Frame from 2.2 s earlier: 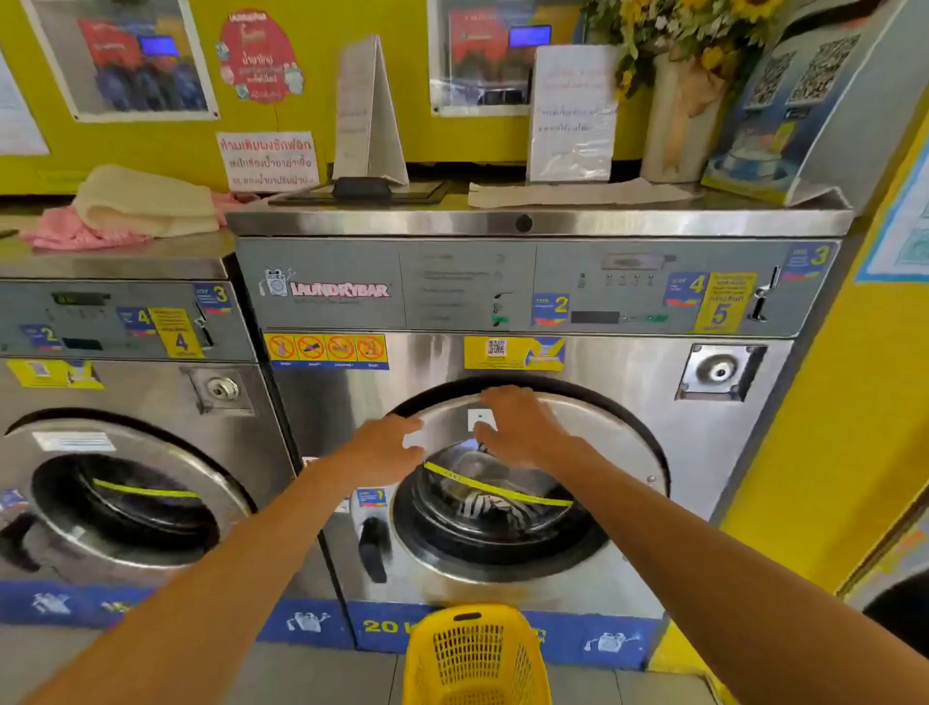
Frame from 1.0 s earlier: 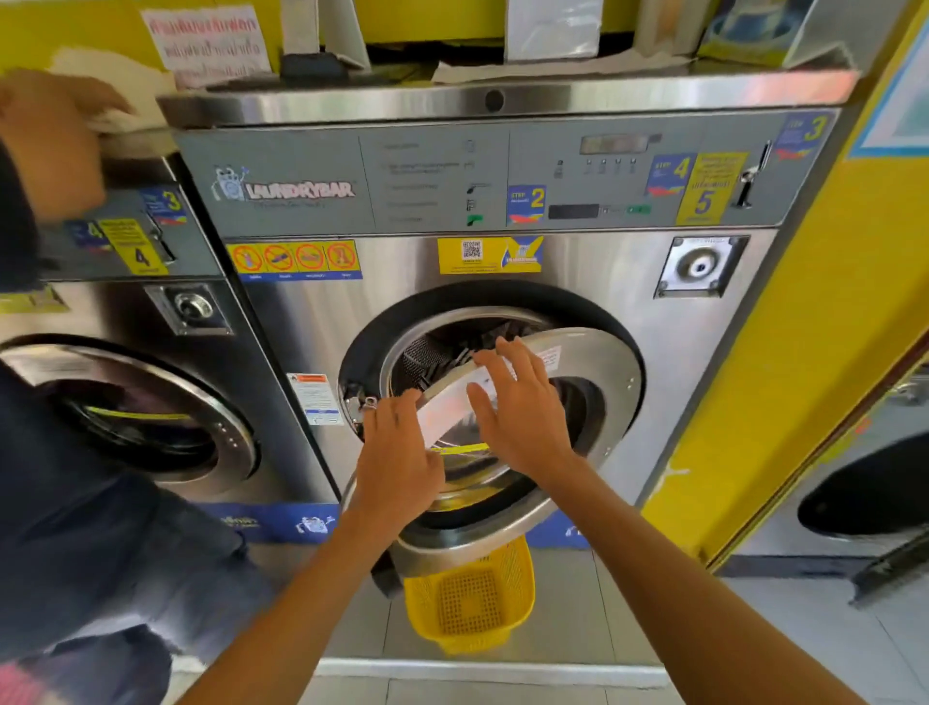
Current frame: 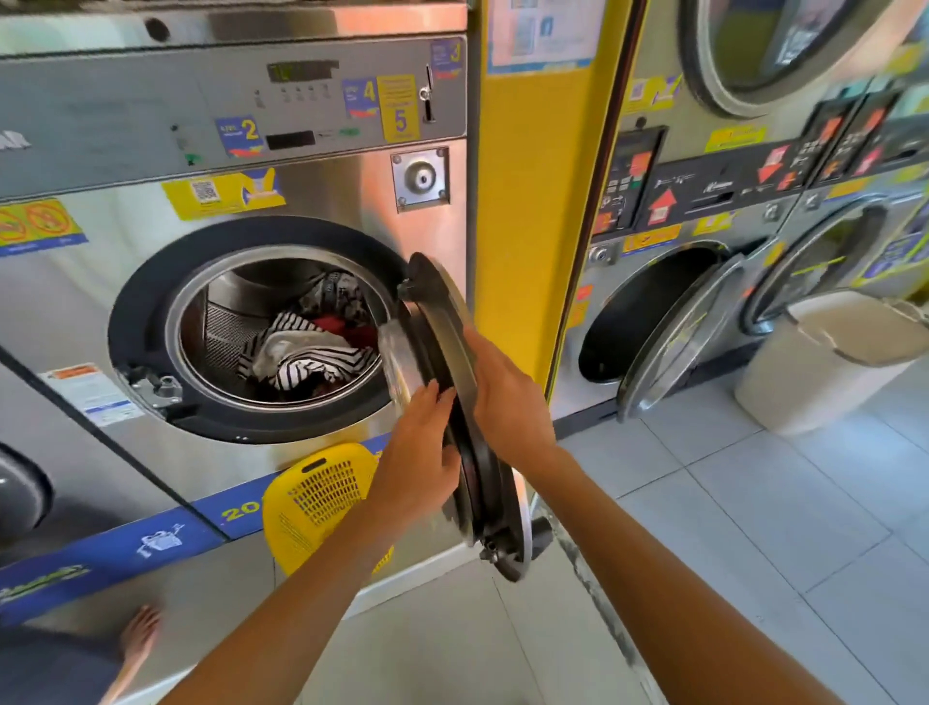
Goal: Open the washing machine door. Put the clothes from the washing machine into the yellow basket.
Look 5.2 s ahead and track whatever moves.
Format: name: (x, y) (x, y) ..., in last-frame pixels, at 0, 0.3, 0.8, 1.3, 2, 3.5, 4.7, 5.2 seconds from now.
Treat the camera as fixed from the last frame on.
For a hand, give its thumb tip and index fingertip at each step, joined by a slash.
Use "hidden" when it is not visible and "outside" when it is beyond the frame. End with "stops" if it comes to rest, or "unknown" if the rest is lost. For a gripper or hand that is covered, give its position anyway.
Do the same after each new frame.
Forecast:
round steel washer door with black handle: (457, 414) (492, 397) (509, 395) (515, 393) (517, 384) (366, 363) stops
black-and-white striped and cream clothes bunch: (305, 356) (305, 356) (305, 356) (305, 356) (305, 356) (286, 361) (286, 455) (315, 499)
left hand: (451, 443)/(451, 387) (503, 451)/(500, 388) (517, 447)/(518, 382) (531, 440)/(526, 377) (363, 424)/(349, 381) (285, 416)/(295, 407) (295, 492)/(294, 501) (287, 454)/(285, 442)
right hand: (475, 378)/(467, 324) (521, 374)/(515, 316) (546, 363)/(538, 315) (566, 351)/(551, 314) (434, 351)/(418, 332) (315, 383)/(317, 349) (296, 473)/(282, 462) (303, 407)/(294, 411)

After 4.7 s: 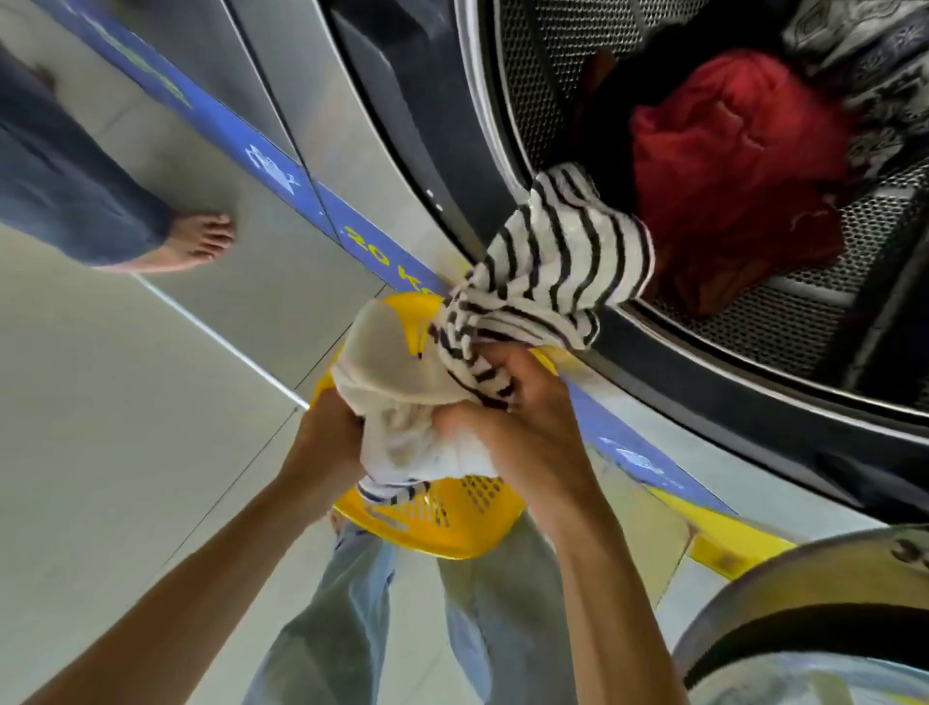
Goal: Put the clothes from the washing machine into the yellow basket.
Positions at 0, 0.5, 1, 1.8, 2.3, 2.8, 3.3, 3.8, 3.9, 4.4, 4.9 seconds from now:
black-and-white striped and cream clothes bunch: (472, 342) (425, 453) stops
red garment: (740, 167) (740, 167) (740, 177) (577, 328) (446, 348) (460, 420) stops
orange garment: (682, 259) (682, 259) (682, 259) (682, 259) (682, 259) (682, 259) (635, 230) (616, 264) (617, 272) (636, 246) (633, 278)
black garment with small white logo: (631, 109) (631, 109) (631, 109) (631, 109) (631, 109) (631, 109) (631, 109) (659, 139) (661, 142) (638, 172) (638, 172)
left hand: (408, 434)/(400, 412) (476, 336)/(498, 305) (557, 277)/(585, 251) (480, 436)/(537, 389) (455, 351)/(467, 354) (545, 286)/(544, 249) (504, 322)/(514, 275) (558, 255)/(540, 234) (563, 253)/(549, 247) (563, 262)/(569, 210) (599, 288)/(619, 237)
right hand: (446, 411)/(450, 358) (609, 294)/(587, 279) (642, 228)/(651, 205) (623, 378)/(692, 262) (481, 418)/(477, 406) (666, 161)/(698, 124) (634, 239)/(637, 228) (584, 307)/(690, 239) (590, 305)/(637, 255) (767, 102)/(781, 105) (681, 204)/(698, 199)

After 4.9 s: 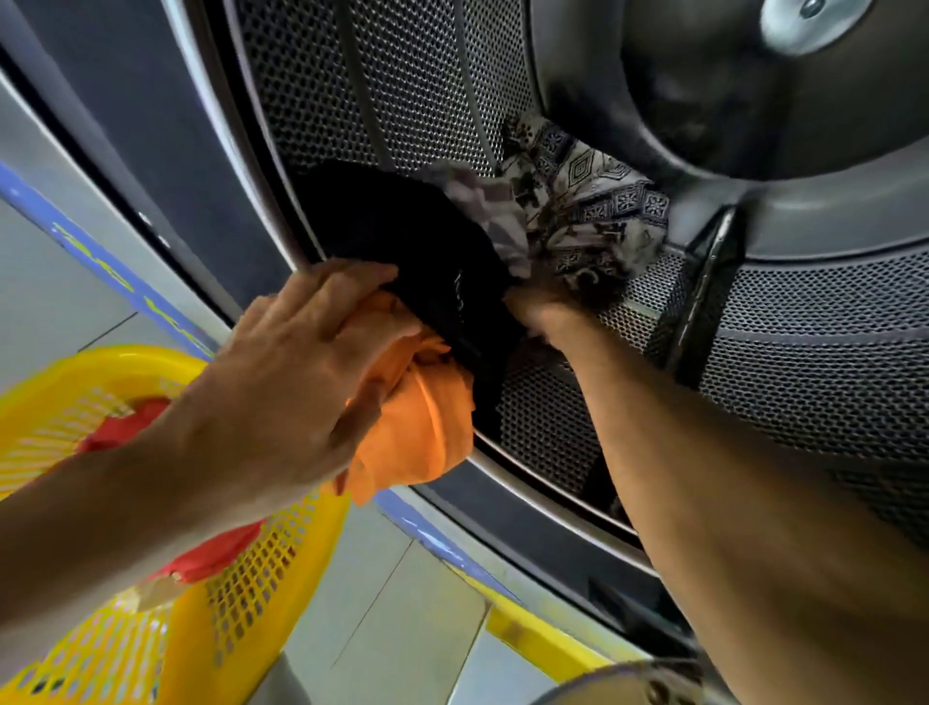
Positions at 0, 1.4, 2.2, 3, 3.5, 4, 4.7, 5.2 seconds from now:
yellow plastic laundry basket: (152, 560) (152, 560) (152, 560) (152, 560) (152, 560) (152, 560) (126, 549) (151, 529)
orange garment: (406, 407) (436, 435) (436, 435) (369, 388) (376, 412) (367, 409) stops
pink-and-white striped towel: (486, 211) (242, 386) outside outside outside hidden hidden hidden
black-and-cream patterned shorts: (584, 204) (584, 204) (584, 204) (550, 232) (446, 302) (227, 450) (145, 537) (145, 537)
left hand: (380, 394)/(413, 329) outside/(42, 516) (198, 428)/(288, 358) (408, 418)/(445, 368) (430, 404)/(468, 380) (101, 460)/(176, 453) (7, 485)/(49, 424) outside/(20, 421)
right hand: (492, 289)/(509, 285) (264, 344)/(346, 293) (445, 345)/(432, 319) (522, 335)/(530, 321) unknown

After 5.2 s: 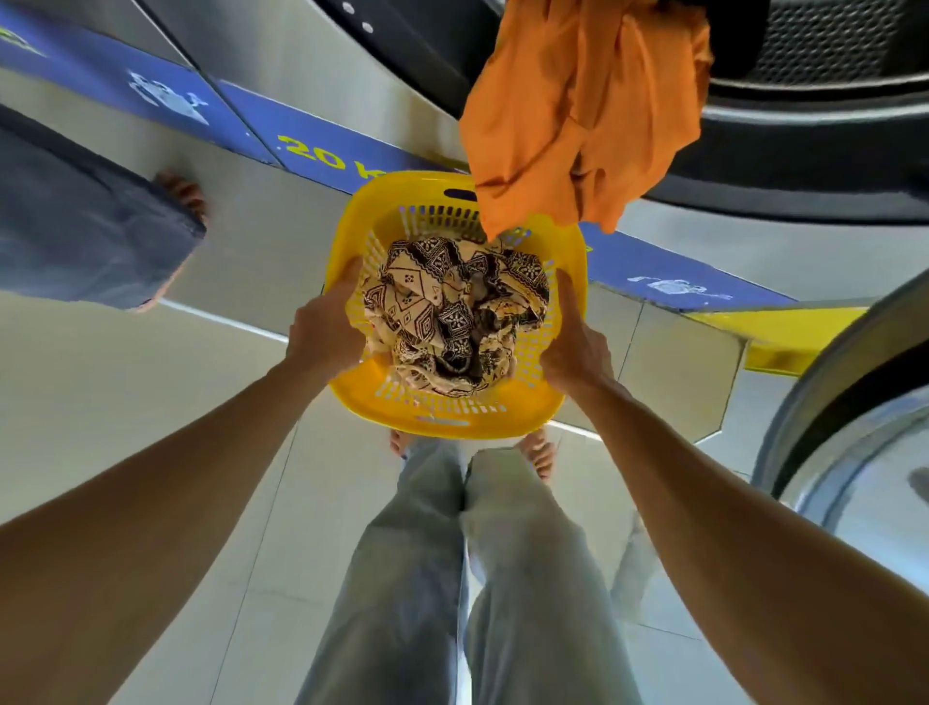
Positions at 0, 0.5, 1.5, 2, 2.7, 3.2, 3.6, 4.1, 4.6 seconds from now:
yellow plastic laundry basket: (454, 305) (481, 381) outside outside outside outside outside outside outside
left hand: (345, 335)/(352, 255) (365, 374)/(394, 298) outside outside outside outside outside outside outside
right hand: (556, 355)/(564, 270) (582, 444)/(608, 357) outside outside outside outside outside outside outside

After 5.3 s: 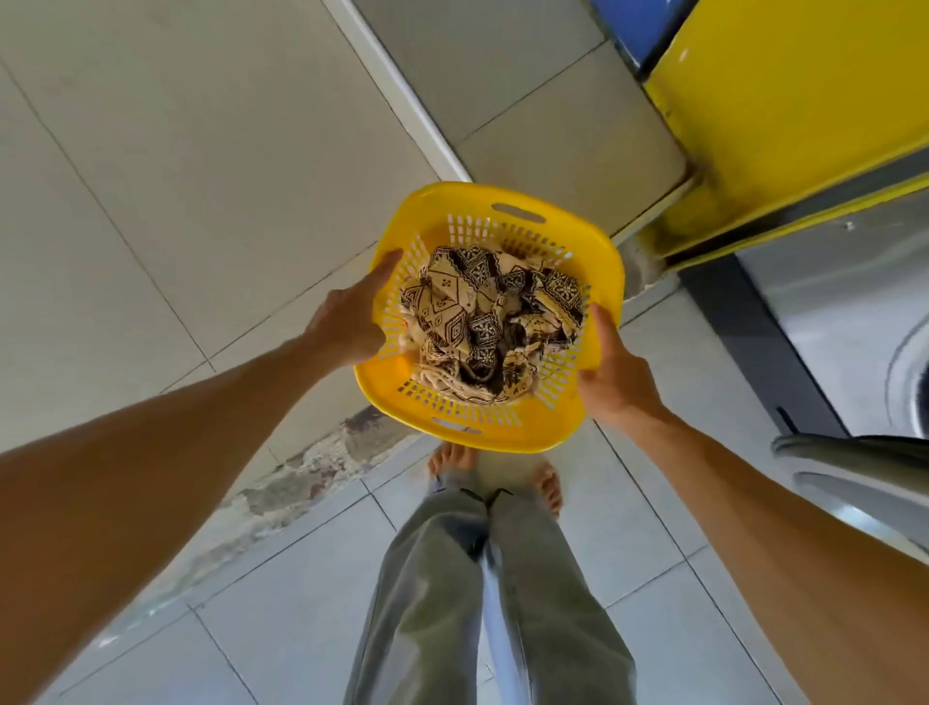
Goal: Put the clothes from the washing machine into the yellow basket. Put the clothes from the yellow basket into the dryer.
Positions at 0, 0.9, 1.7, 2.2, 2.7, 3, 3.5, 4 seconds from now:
yellow plastic laundry basket: (489, 317) (448, 298) (451, 288) (472, 302) stops
black-and-cream patterned shorts: (486, 323) (486, 323) (486, 323) (486, 323) (469, 322) (510, 377) (852, 448) outside
round glass dryer door with silver rim: (864, 480) outside outside outside stops
left hand: (366, 333)/(396, 248) (578, 394)/(593, 278) (558, 469)/(586, 399) (448, 346)/(455, 291) (435, 333)/(436, 329) (521, 320)/(505, 289) outside outside
right hand: (585, 370)/(598, 299) (833, 424)/(848, 440) (637, 644)/(639, 608) (529, 370)/(538, 315) (480, 324)/(507, 342) (565, 401)/(519, 368) outside outside

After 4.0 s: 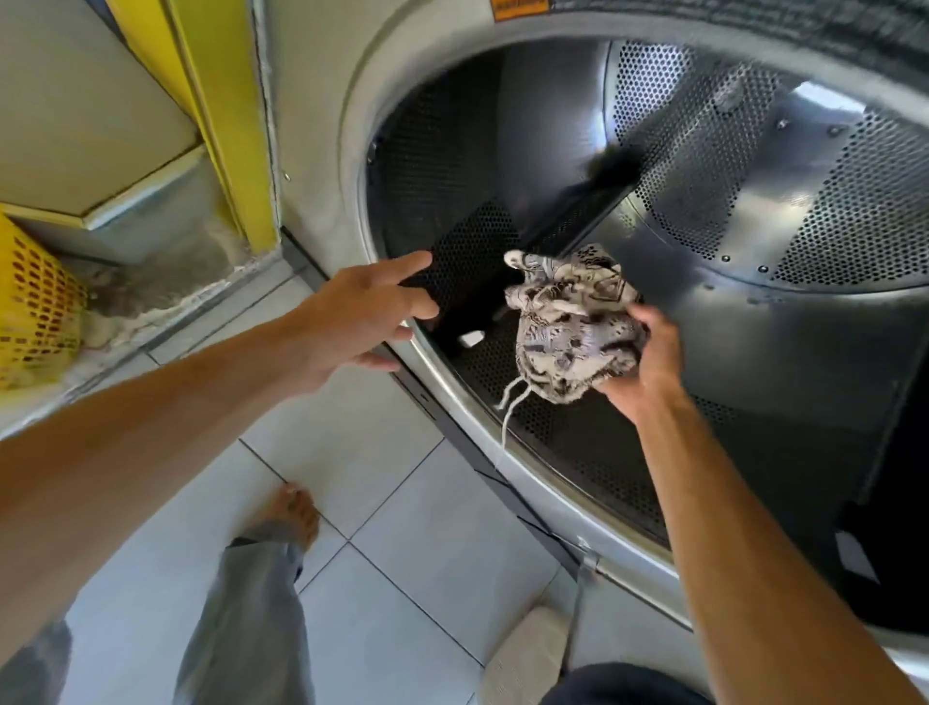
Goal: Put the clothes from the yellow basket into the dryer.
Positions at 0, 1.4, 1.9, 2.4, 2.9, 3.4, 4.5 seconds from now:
pink-and-white striped towel: hidden outside outside (335, 319) (512, 218) (470, 259) (470, 259)
black-and-cream patterned shorts: (573, 327) (524, 333) stops
left hand: (439, 304)/(435, 249) outside outside (303, 285)/(314, 291) (471, 248)/(482, 222) (391, 356)/(401, 337) outside
right hand: (619, 305)/(603, 309) outside outside (352, 363)/(343, 296) (512, 278)/(554, 237) (468, 411)/(474, 406) (24, 299)/(7, 297)

